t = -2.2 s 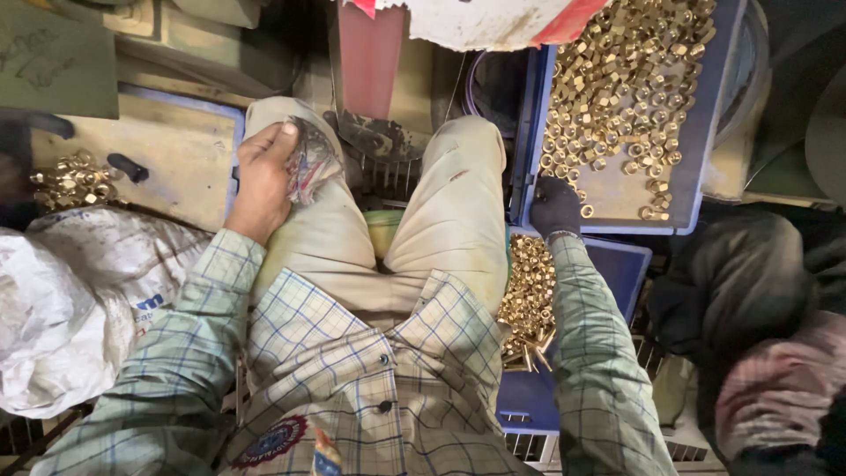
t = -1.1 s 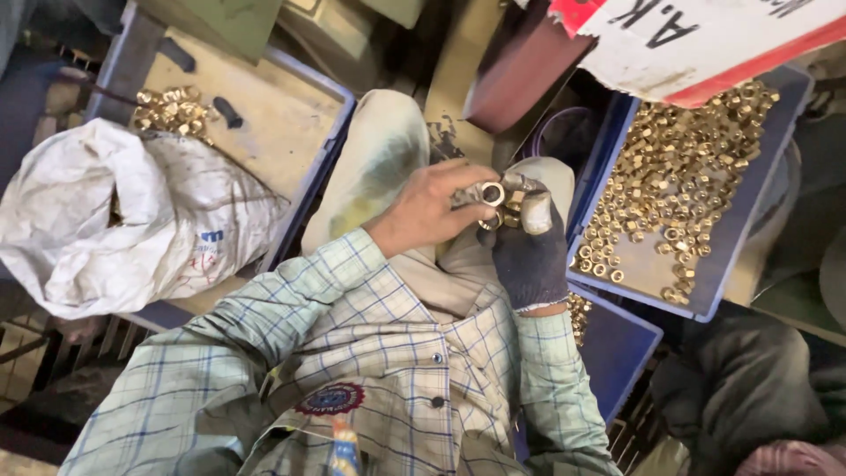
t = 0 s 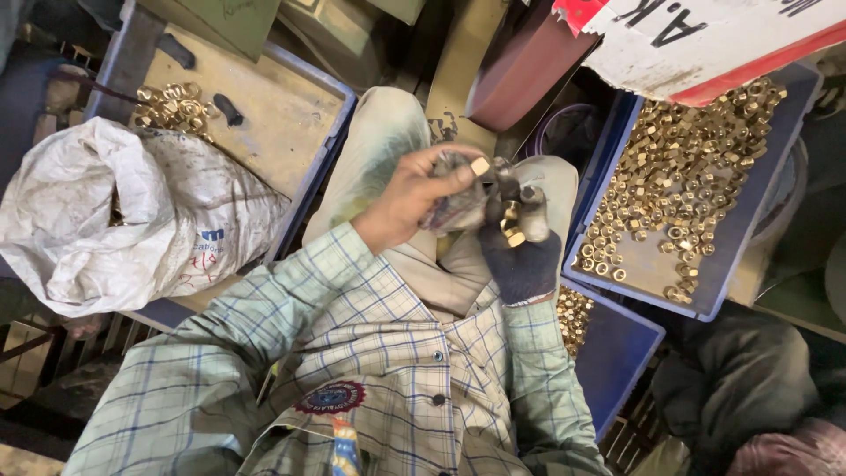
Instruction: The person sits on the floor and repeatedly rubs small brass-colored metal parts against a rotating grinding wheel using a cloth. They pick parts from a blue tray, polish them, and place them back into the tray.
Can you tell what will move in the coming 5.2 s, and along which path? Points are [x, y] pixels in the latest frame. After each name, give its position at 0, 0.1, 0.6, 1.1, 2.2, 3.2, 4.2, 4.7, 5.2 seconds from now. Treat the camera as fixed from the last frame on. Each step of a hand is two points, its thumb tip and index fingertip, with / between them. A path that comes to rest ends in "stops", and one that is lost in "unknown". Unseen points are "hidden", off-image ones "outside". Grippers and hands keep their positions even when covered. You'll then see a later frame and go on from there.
dirty gray cloth rag: [456, 201] [447, 205] [442, 205] [449, 208] [462, 219] [464, 195] [454, 165] [460, 198] [456, 175]
brass hex nut: [480, 165] [470, 163] [463, 166] [473, 172] [501, 196] [498, 170] [480, 129] [492, 169] [485, 139]
left hand: [470, 175]/[482, 161] [456, 163]/[470, 157] [452, 166]/[462, 157] [466, 188]/[477, 165] [479, 201]/[492, 191] [482, 166]/[488, 168] [471, 125]/[480, 137] [478, 163]/[481, 163] [474, 133]/[478, 152]
right hand: [497, 220]/[503, 192] [528, 214]/[519, 189] [541, 213]/[505, 200] [482, 229]/[480, 207] [490, 210]/[499, 191] [493, 179]/[494, 162] [486, 149]/[479, 131] [491, 182]/[491, 163] [494, 150]/[488, 139]

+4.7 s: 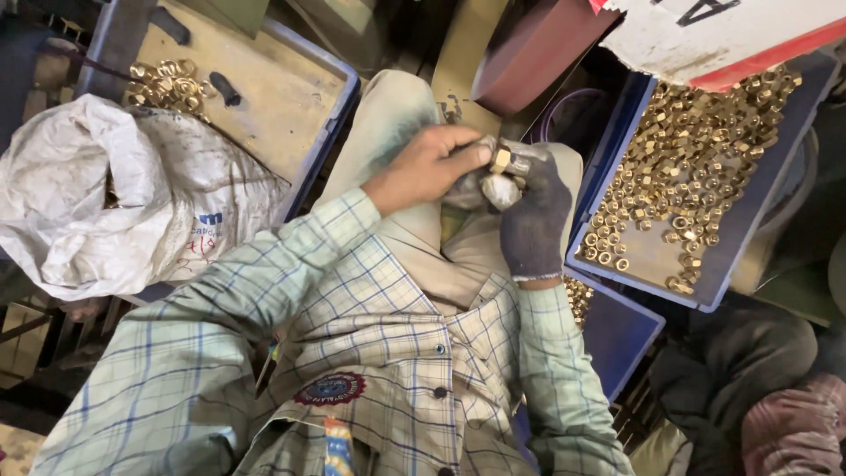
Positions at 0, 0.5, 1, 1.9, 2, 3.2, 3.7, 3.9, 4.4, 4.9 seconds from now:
dirty gray cloth rag: [467, 189] [462, 165] [458, 157] [461, 159] [461, 157] [461, 156] [459, 157] [469, 170] [462, 158] [459, 153]
brass hex nut: [501, 160] [494, 128] [482, 120] [491, 121] [490, 119] [492, 118] [488, 121] [502, 147] [495, 120] [486, 116]
left hand: [486, 154]/[490, 153] [482, 121]/[486, 141] [475, 116]/[482, 128] [480, 115]/[490, 130] [479, 114]/[487, 129] [482, 113]/[490, 128] [481, 112]/[490, 118] [486, 141]/[487, 133] [482, 117]/[489, 131] [478, 110]/[484, 124]
right hand: [500, 174]/[500, 154] [502, 139]/[496, 128] [499, 143]/[486, 125] [504, 145]/[501, 124] [491, 155]/[496, 134] [509, 142]/[503, 125] [501, 143]/[490, 123] [528, 153]/[504, 147] [495, 135]/[494, 123] [499, 139]/[489, 118]

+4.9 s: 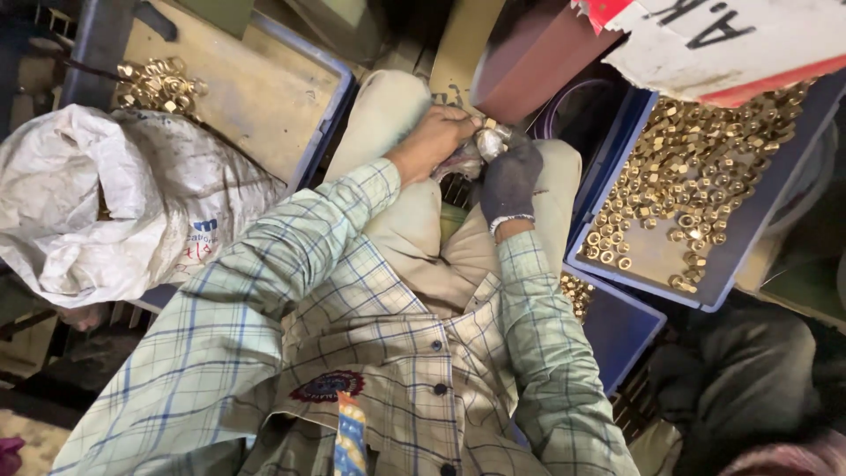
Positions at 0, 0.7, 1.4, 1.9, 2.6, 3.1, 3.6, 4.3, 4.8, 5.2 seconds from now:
dirty gray cloth rag: [461, 160] [467, 161] [477, 171] [495, 209] [534, 236] [470, 230] [458, 228] [476, 229] [475, 217] [470, 185]
brass hex nut: [489, 123] [500, 125] [513, 143] [615, 287] hidden hidden hidden hidden hidden hidden
brass hex nut: hidden hidden hidden hidden [574, 249] [502, 217] [492, 227] [523, 217] [514, 192] [505, 152]
brass hex nut: hidden hidden hidden hidden [577, 275] [519, 269] hidden hidden hidden hidden
left hand: [481, 117]/[487, 131] [487, 124]/[492, 137] [496, 142]/[504, 131] [514, 188]/[514, 187] [536, 263]/[551, 223] [495, 226]/[495, 222] [480, 225]/[483, 219] [488, 196]/[497, 209] [496, 185]/[504, 190] [491, 147]/[496, 157]
right hand: [502, 146]/[492, 125] [500, 140]/[499, 130] [500, 155]/[514, 138] [606, 301]/[620, 284] [631, 236]/[572, 209] [519, 236]/[513, 198] [495, 243]/[495, 203] [525, 225]/[528, 198] [508, 205]/[517, 183] [505, 167]/[508, 154]

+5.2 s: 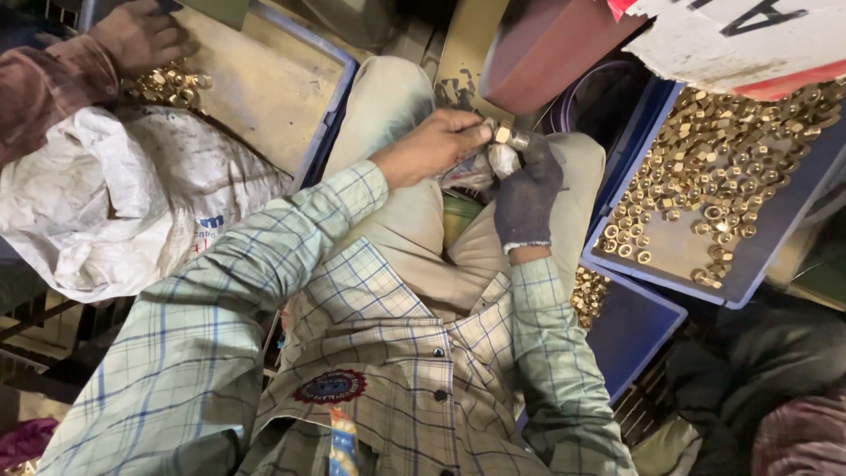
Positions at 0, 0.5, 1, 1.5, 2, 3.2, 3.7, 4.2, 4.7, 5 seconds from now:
dirty gray cloth rag: [468, 169] [466, 157] [481, 181] [468, 163] [465, 155] [463, 157] [468, 183] [466, 161] [476, 183] [467, 171]
brass hex nut: [502, 135] [495, 115] [515, 164] [503, 125] [492, 114] [490, 115] [510, 150] [494, 118] [513, 153] [502, 135]
left hand: [488, 130]/[494, 141] [484, 116]/[489, 132] [493, 156]/[503, 145] [489, 122]/[492, 139] [485, 110]/[492, 124] [484, 112]/[490, 129] [497, 146]/[500, 163] [484, 114]/[490, 130] [494, 145]/[493, 145] [488, 130]/[487, 148]
right hand: [502, 150]/[505, 136] [507, 145]/[498, 124] [530, 172]/[518, 153] [503, 139]/[502, 125] [504, 134]/[494, 117] [505, 136]/[496, 120] [511, 159]/[510, 146] [493, 137]/[499, 128] [512, 167]/[513, 154] [507, 142]/[504, 132]

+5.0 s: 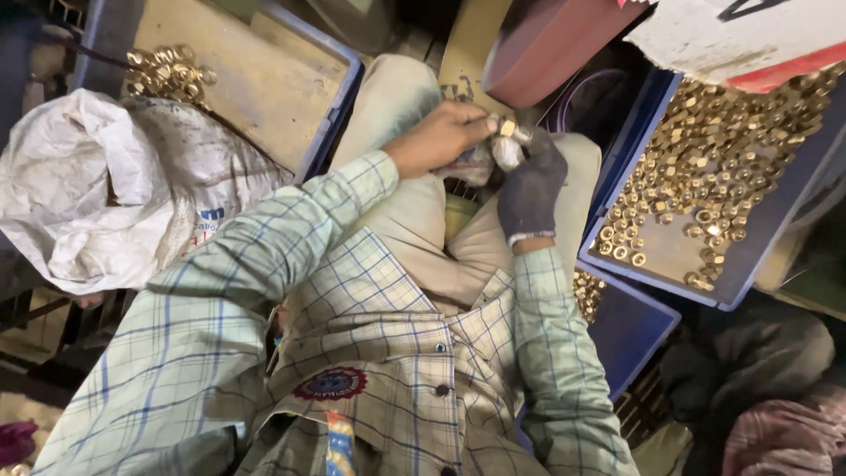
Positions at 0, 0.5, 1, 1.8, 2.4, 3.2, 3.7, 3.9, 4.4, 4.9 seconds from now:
dirty gray cloth rag: [471, 164] [467, 149] [470, 176] [470, 151] [472, 167] [494, 213] [475, 211] [473, 191] [476, 199] [474, 157]
brass hex nut: [508, 128] [494, 108] [516, 137] [502, 112] hidden hidden hidden hidden hidden hidden
brass hex nut: hidden hidden hidden hidden hidden [531, 214] [513, 215] [527, 208] [518, 172] [512, 120]
left hand: [493, 123]/[491, 141] [487, 104]/[495, 121] [497, 139]/[500, 151] [494, 104]/[502, 115] [484, 133]/[487, 143] [520, 231]/[530, 200] [500, 224]/[520, 201] [483, 157]/[499, 157] [500, 167]/[507, 173] [499, 116]/[506, 127]
right hand: [512, 135]/[510, 124] [506, 127]/[497, 115] [522, 154]/[514, 144] [506, 124]/[503, 109] [614, 315]/[618, 304] [606, 208]/[553, 175] [514, 228]/[514, 210] [526, 218]/[533, 207] [511, 180]/[515, 163] [507, 144]/[510, 125]

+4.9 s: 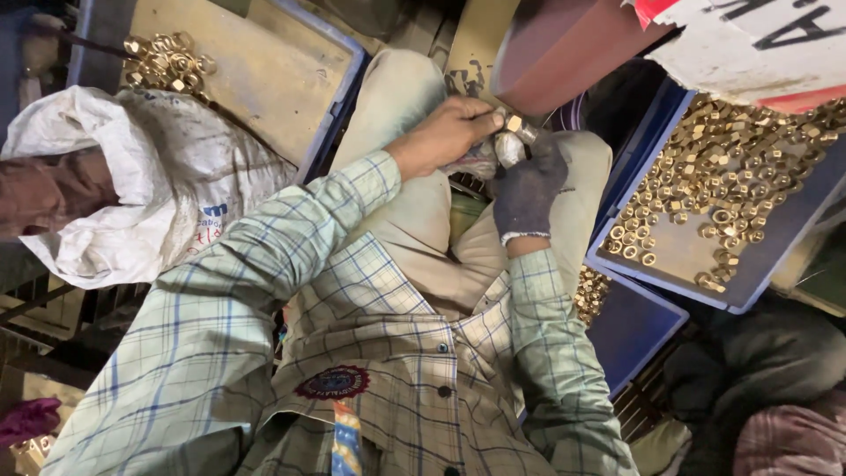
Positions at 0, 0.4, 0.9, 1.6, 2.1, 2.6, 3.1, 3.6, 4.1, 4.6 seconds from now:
dirty gray cloth rag: [476, 160] [472, 155] [483, 191] [474, 155] [483, 194] [477, 156] [487, 160] [480, 159] [475, 157] [478, 183]
brass hex nut: [514, 123] [505, 116] [522, 162] [503, 115] [528, 161] [507, 115] [524, 135] [519, 119] [506, 117] [521, 152]
left hand: [501, 119]/[509, 130] [495, 113]/[503, 126] [512, 153]/[508, 164] [496, 113]/[505, 127] [512, 154]/[510, 166] [496, 111]/[505, 125] [508, 129]/[512, 122] [506, 116]/[507, 135] [497, 108]/[505, 125] [509, 145]/[509, 164]
right hand: [509, 147]/[512, 129] [508, 144]/[503, 119] [525, 170]/[523, 159] [518, 136]/[507, 124] [527, 176]/[527, 159] [517, 136]/[509, 118] [536, 145]/[524, 138] [517, 133]/[516, 123] [511, 130]/[507, 115] [524, 161]/[523, 147]

